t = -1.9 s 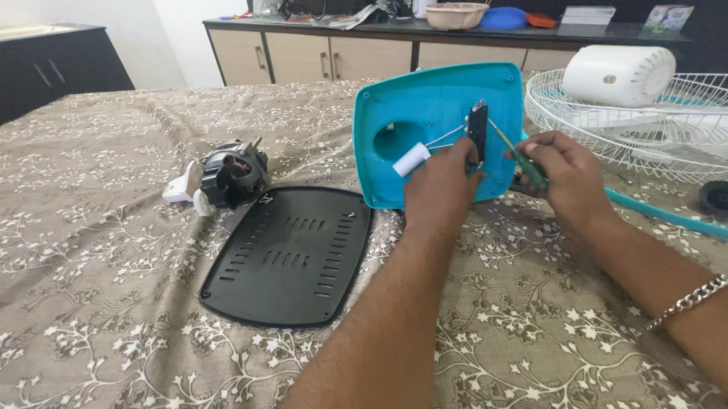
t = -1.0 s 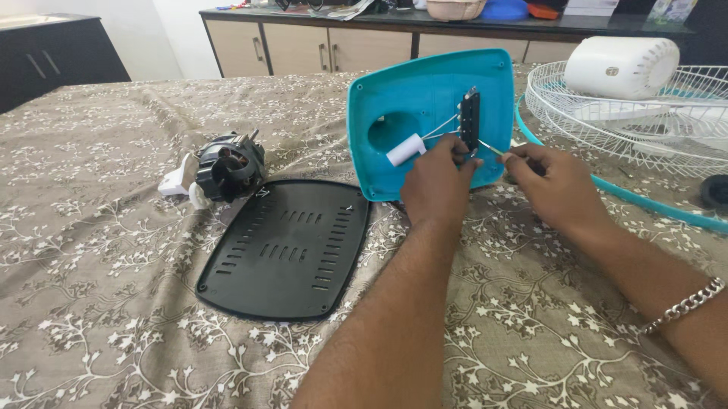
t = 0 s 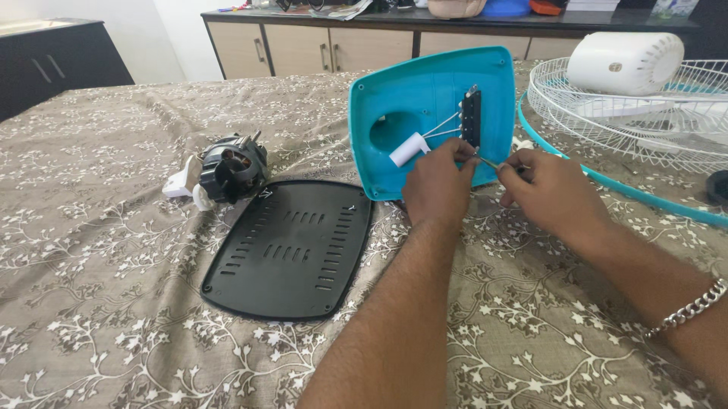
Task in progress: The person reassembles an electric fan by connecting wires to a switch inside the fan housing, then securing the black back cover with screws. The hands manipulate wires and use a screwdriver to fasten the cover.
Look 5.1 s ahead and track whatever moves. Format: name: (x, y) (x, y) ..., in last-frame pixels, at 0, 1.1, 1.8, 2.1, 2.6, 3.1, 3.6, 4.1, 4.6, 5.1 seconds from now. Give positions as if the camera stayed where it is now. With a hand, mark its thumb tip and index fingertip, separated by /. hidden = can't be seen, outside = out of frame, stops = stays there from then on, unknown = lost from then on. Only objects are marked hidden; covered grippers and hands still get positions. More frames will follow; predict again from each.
green-handled screwdriver: (513, 169) (509, 166) (514, 168) (516, 168) (512, 165) (511, 168) (508, 167) (505, 160) (497, 159) (489, 156)
left hand: (476, 165)/(468, 156) (476, 168)/(463, 162) (476, 161)/(460, 156) (475, 161)/(458, 153) (477, 161)/(453, 143) (478, 168)/(458, 143) (484, 164)/(453, 146) (477, 170)/(459, 168) (480, 170)/(462, 170) (491, 189)/(479, 184)
right hand: (501, 170)/(502, 173) (501, 174)/(516, 158) (501, 171)/(509, 163) (501, 171)/(509, 164) (499, 170)/(506, 164) (502, 175)/(510, 170) (499, 171)/(508, 163) (493, 167)/(505, 157) (483, 169)/(503, 151) (489, 157)/(498, 162)

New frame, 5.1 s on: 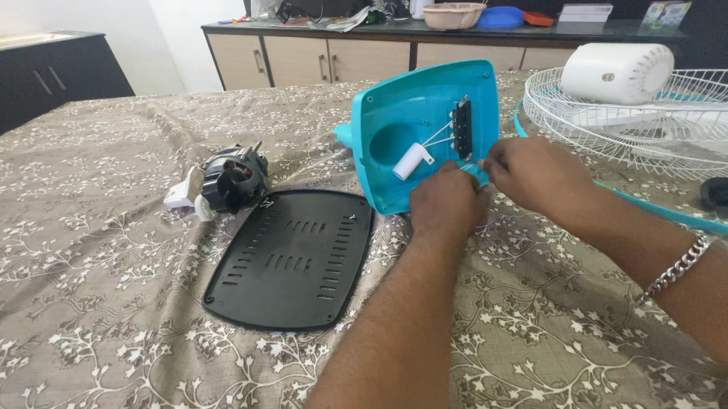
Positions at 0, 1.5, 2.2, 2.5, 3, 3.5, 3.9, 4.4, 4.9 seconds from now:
green-handled screwdriver: (485, 166) (479, 166) (480, 163) (479, 161) (501, 157) (535, 150) (544, 203) hidden hidden
left hand: (488, 198)/(475, 193) (480, 199)/(471, 195) (478, 199)/(472, 195) (477, 199)/(473, 194) (491, 198)/(477, 195) (490, 206)/(479, 198) (463, 212)/(480, 196) (360, 202)/(357, 190) (358, 224)/(348, 214)
right hand: (484, 166)/(493, 171) (472, 168)/(485, 173) (479, 167)/(488, 163) (481, 163)/(495, 165) (497, 144)/(494, 163) (534, 151)/(527, 143) (513, 179)/(501, 173) (517, 191)/(510, 174) (514, 181)/(517, 167)

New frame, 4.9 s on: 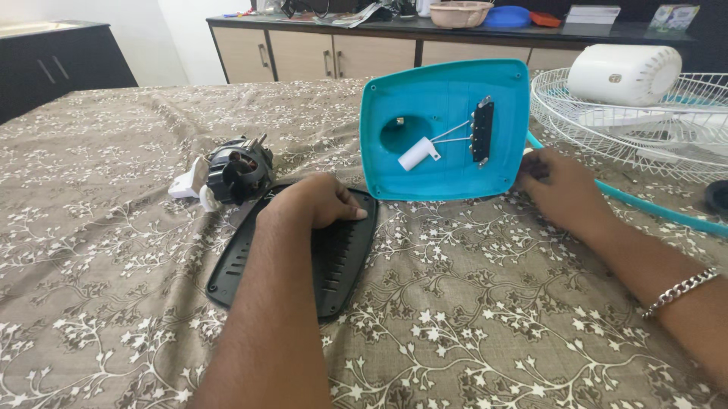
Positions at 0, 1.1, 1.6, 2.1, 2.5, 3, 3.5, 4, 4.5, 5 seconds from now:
white cylindrical capacitor with wires: (416, 153) (416, 153) (416, 153) (416, 153) (416, 153) (416, 153) (416, 153) (416, 153) (422, 148) (429, 139)
small metal screw: (359, 212) (482, 165) (481, 172) (484, 173) (482, 175) (483, 179) (485, 178) (487, 178) (514, 163) (511, 162)
left hand: (363, 216)/(353, 206) (477, 174)/(471, 157) (478, 180)/(462, 148) (480, 180)/(461, 148) (479, 179)/(455, 152) (479, 181)/(453, 155) (483, 181)/(458, 151) (481, 183)/(459, 151) (434, 173)/(416, 137) (423, 155)/(419, 117)
right hand: (521, 178)/(524, 164) (497, 175)/(486, 165) (493, 184)/(485, 169) (495, 185)/(488, 168) (494, 185)/(488, 175) (491, 189)/(492, 179) (493, 188)/(495, 181) (492, 191)/(494, 182) (514, 169)/(521, 164) (513, 170)/(518, 164)

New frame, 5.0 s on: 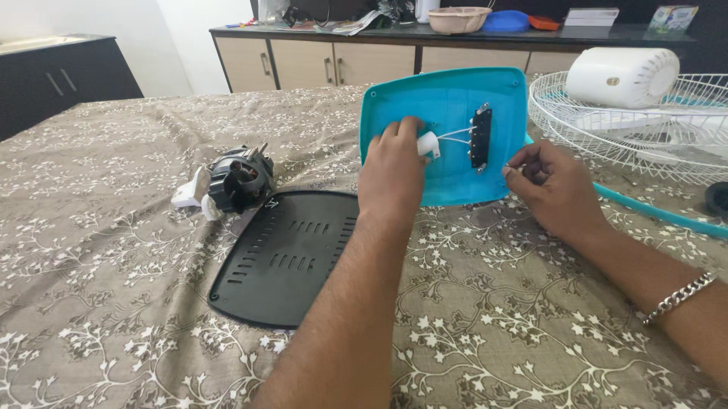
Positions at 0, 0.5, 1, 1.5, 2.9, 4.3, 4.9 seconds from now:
white cylindrical capacitor with wires: (425, 145) (432, 141) (423, 152) (423, 154) (438, 159) stops
small metal screw: (507, 167) (509, 175) (489, 175) (473, 198) (490, 182) (447, 161) (447, 161)
left hand: (420, 162)/(415, 124) (440, 149)/(427, 129) (425, 165)/(424, 139) (423, 165)/(422, 145) (435, 166)/(442, 150) stops
right hand: (510, 174)/(514, 168) (511, 172)/(513, 165) (493, 182)/(491, 172) (486, 200)/(473, 192) (493, 191)/(490, 172) (453, 166)/(450, 166) (446, 165)/(449, 167)

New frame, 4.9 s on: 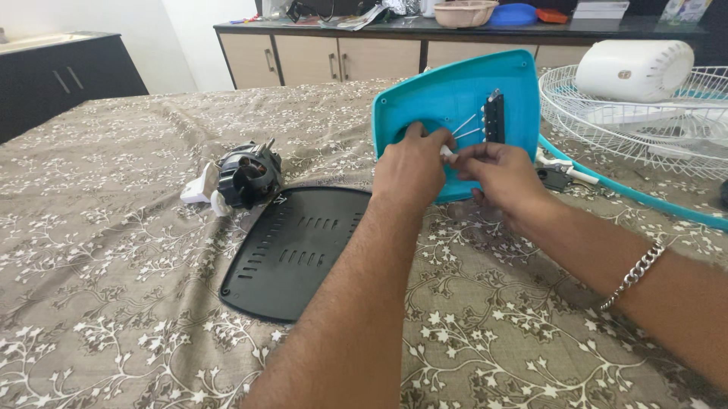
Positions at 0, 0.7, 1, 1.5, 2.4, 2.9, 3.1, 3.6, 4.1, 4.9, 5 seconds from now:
right hand: (453, 160)/(456, 162) (453, 165)/(455, 157) (455, 172)/(456, 156) (456, 175)/(460, 156) (464, 165)/(460, 165) (463, 160)/(456, 163) (462, 160)/(457, 161) (460, 162)/(462, 160) (459, 170)/(458, 152) stops

